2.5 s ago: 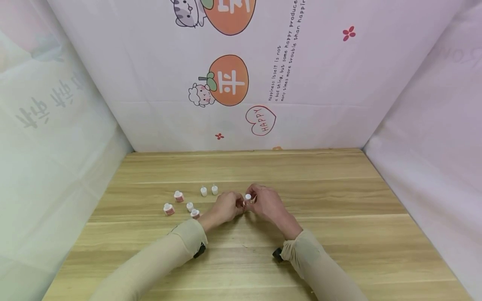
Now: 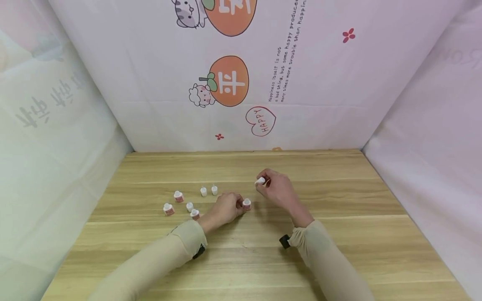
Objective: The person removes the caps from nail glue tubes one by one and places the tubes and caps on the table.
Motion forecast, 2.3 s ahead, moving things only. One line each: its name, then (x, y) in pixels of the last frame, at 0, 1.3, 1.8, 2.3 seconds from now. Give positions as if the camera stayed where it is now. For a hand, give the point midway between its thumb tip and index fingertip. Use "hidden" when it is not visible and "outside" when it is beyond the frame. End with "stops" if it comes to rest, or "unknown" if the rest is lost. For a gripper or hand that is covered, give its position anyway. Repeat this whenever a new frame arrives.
white cap with brush applicator: (261, 181) (258, 189) (255, 191) (256, 192)
left hand: (250, 209) (244, 212) stops
right hand: (262, 182) (260, 189) stops

